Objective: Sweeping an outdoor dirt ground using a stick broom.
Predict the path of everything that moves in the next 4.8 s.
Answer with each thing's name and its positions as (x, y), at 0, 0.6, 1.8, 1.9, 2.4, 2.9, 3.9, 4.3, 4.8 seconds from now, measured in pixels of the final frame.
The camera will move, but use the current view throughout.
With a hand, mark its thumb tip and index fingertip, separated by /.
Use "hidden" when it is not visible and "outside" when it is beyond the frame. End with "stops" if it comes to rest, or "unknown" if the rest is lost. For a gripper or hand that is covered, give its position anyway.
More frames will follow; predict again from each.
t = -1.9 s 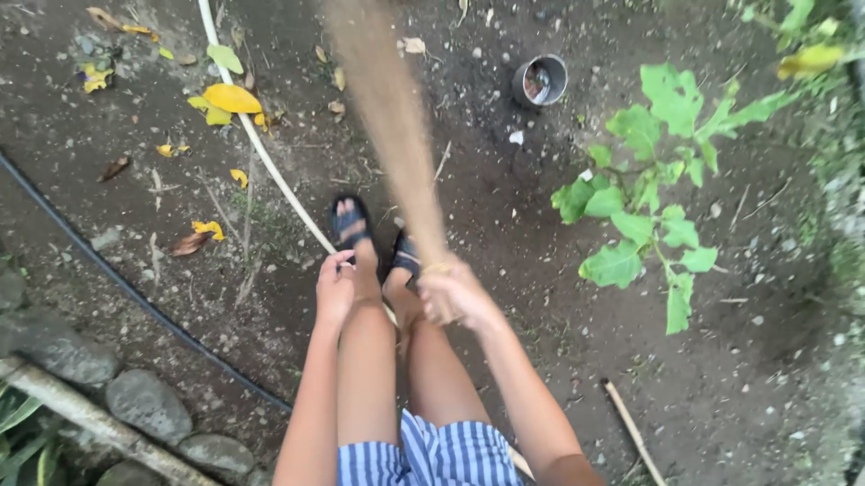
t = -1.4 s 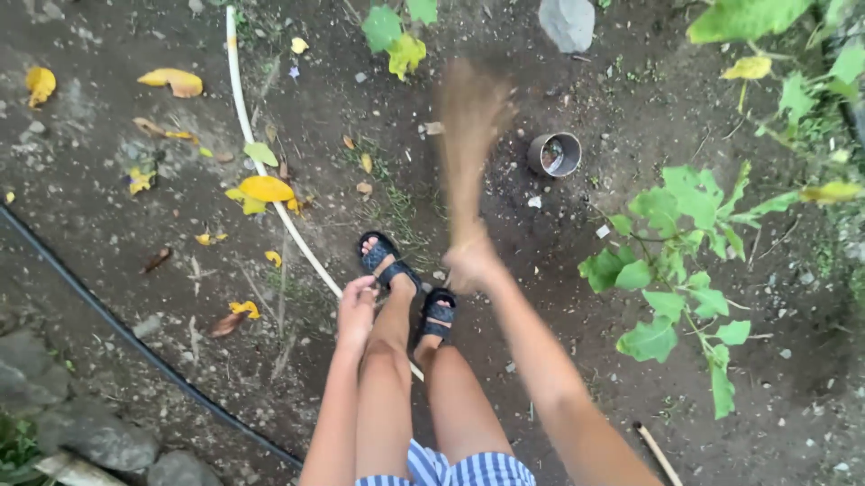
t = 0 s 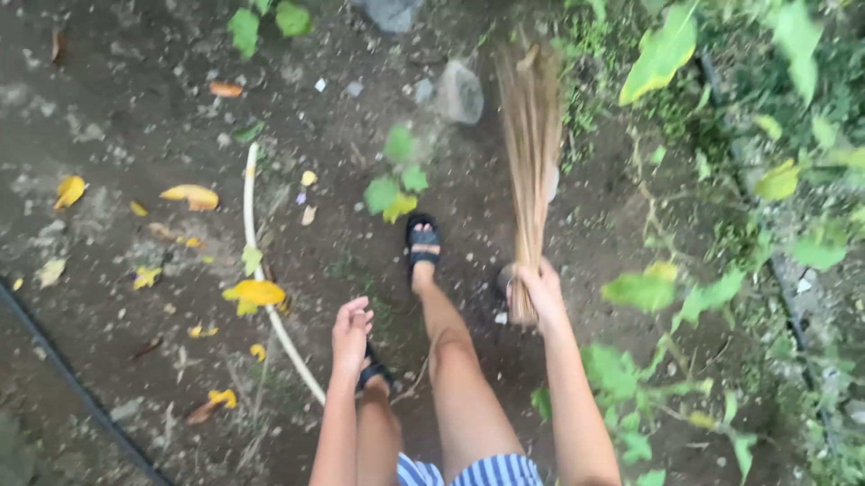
stick broom: (530, 175) (455, 122) (424, 55) (415, 57) (202, 190) (235, 282) (152, 309) (197, 377) (151, 376)
large oval yellow leaf: (254, 292) (254, 292) (254, 292) (254, 292) (254, 292) (254, 292) (108, 160) (92, 139) (75, 118)
left hand: (360, 311)/(364, 300) (421, 216)/(426, 206) (365, 146)/(361, 135) (346, 163)/(341, 151) (314, 359)/(313, 351) (363, 375)/(365, 369) (355, 422)/(353, 411) (335, 417)/(333, 405) (334, 369)/(329, 359)
right hand: (515, 267)/(516, 259) (539, 234)/(536, 198) (498, 107)/(482, 80) (505, 127)/(488, 92) (268, 226)/(264, 218) (254, 283)/(255, 292) (258, 374)/(271, 364) (222, 356)/(244, 356) (208, 366)/(221, 370)

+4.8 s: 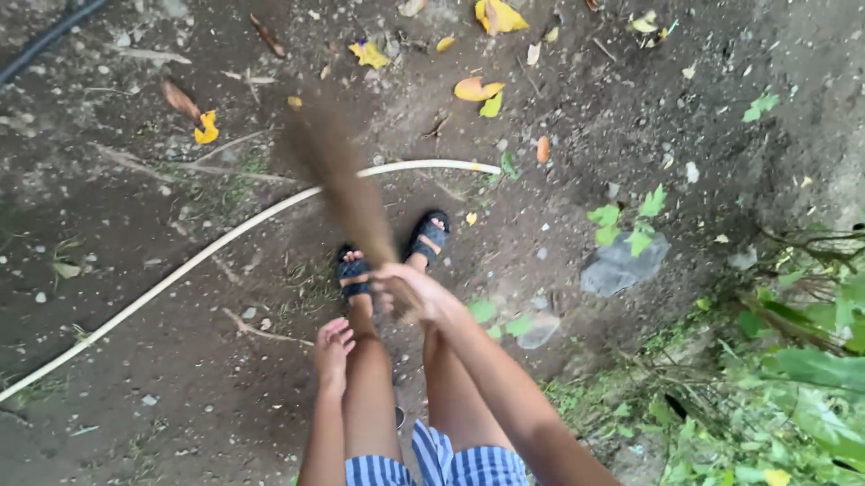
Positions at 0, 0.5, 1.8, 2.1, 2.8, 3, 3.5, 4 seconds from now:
stick broom: (351, 200) (521, 95) (558, 269) (626, 215) (574, 204) (657, 73) (606, 117) (740, 235)
left hand: (335, 332)/(341, 319) (384, 286)/(390, 274) (414, 260)/(423, 258) (444, 254)/(450, 245) (455, 182)/(466, 174) (431, 156)/(438, 155) (477, 145)/(480, 148) (596, 155)/(594, 160)
right hand: (379, 273)/(371, 278) (489, 189)/(486, 194) (587, 335)/(581, 341) (608, 285)/(602, 291) (552, 196)/(544, 194) (613, 152)/(598, 144) (566, 156)/(563, 138) (669, 284)/(677, 279)

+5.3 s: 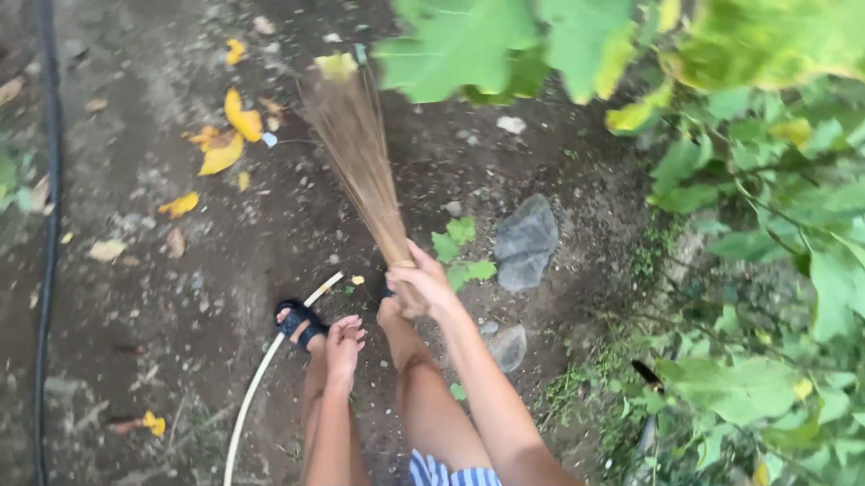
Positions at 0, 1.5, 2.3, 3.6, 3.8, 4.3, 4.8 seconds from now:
stick broom: (368, 182) (230, 350) outside (22, 438) outside (43, 238) outside
small curled yellow leaf: (154, 424) (154, 424) (154, 424) (154, 424) (154, 424) (117, 27) outside
reddish-brown dry leaf: (126, 425) (126, 425) (126, 425) (86, 276) (5, 255) outside outside
left hand: (352, 325)/(355, 317) (338, 399)/(334, 388) outside outside outside/(188, 485) (116, 407)/(116, 398) (92, 440)/(95, 429)
right hand: (391, 274)/(399, 237) (313, 416)/(320, 416) outside (85, 476)/(101, 473) outside (107, 291)/(120, 296) outside/(20, 395)

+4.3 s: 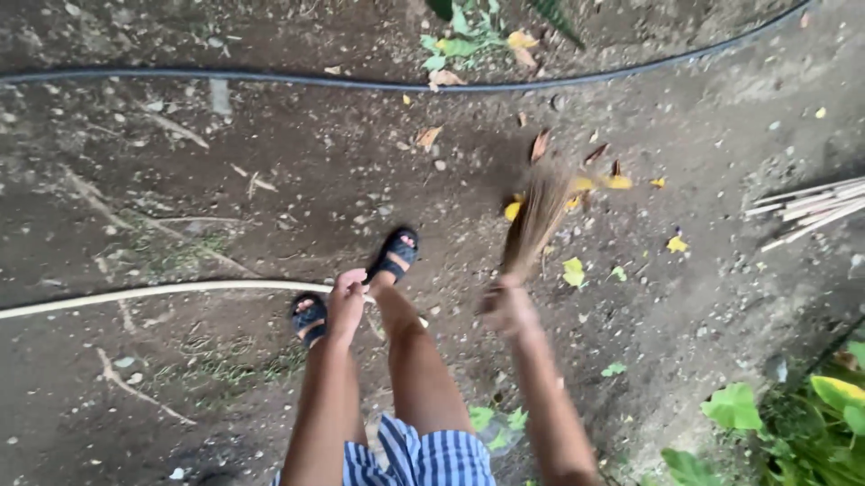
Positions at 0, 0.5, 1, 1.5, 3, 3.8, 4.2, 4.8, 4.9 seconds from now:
stick broom: (531, 232) (349, 162) (399, 146) (288, 45) (597, 61) (686, 102) (592, 135) (674, 160) (591, 148)
small curled yellow leaf: (608, 182) (664, 182) stops
reddish-brown dry leaf: (539, 146) (539, 146) (557, 109) (588, 142) (588, 142) (588, 142) (588, 142) (747, 181) (746, 190)
left hand: (359, 280)/(361, 271) (306, 261)/(310, 253) (276, 224)/(282, 215) (214, 231)/(219, 225) (442, 179)/(440, 173) (446, 189)/(446, 183) (455, 195)/(458, 190) (449, 195)/(463, 184) (446, 194)/(460, 182)
right hand: (499, 279)/(494, 286) (392, 226)/(391, 234) (372, 221)/(366, 224) (329, 122)/(328, 137) (607, 109)/(594, 110) (660, 141)/(648, 140) (607, 192)/(589, 190) (627, 218)/(620, 216) (574, 218)/(562, 217)

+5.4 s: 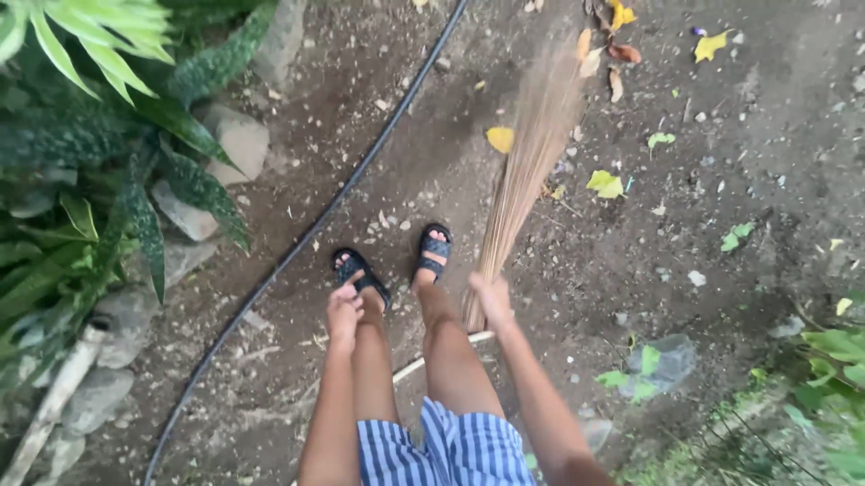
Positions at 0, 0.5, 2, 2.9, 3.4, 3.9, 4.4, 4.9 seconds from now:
stick broom: (524, 182) (348, 315) (504, 309) (543, 294) (659, 111) (648, 268) (727, 238) (706, 237)
left hand: (353, 298)/(355, 288) (365, 346)/(368, 340) (391, 216)/(408, 201) (440, 160)/(449, 161) (434, 143)/(443, 146) (492, 148)/(496, 150) (576, 175)/(580, 177) (605, 201)/(613, 200)
right hand: (472, 277)/(474, 279) (376, 350)/(373, 361) (480, 321)/(476, 323) (504, 295)/(500, 297) (611, 170)/(604, 168) (607, 253)/(598, 256) (689, 297)/(680, 291) (652, 236)/(649, 238)

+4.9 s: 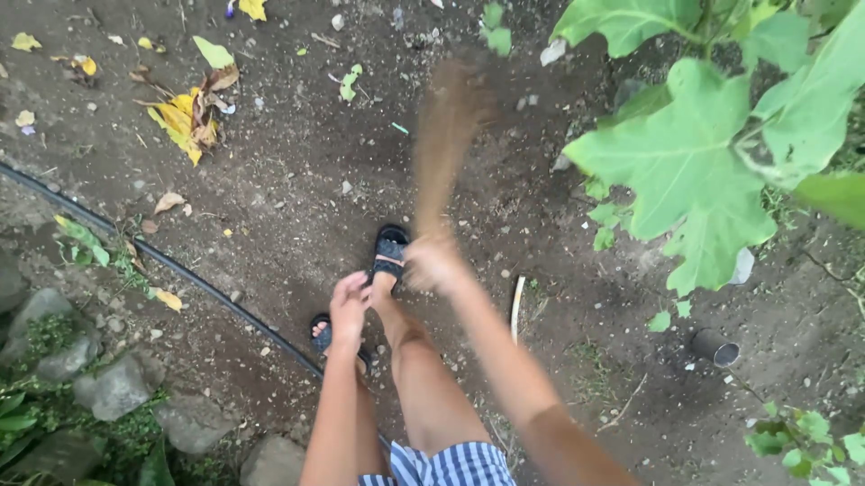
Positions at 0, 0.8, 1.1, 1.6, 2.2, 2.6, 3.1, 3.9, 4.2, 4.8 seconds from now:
stick broom: (441, 169) (368, 80) (97, 145) (233, 74) outside outside outside outside outside outside
left hand: (357, 287)/(362, 271) (272, 282)/(275, 263) (185, 253)/(194, 237) (157, 287)/(164, 271) (58, 132)/(61, 109) outside outside outside outside outside
right hand: (410, 252)/(411, 254) (346, 178)/(371, 135) (195, 242)/(219, 192) (220, 171)/(229, 169) outside/(22, 6) outside outside outside outside outside

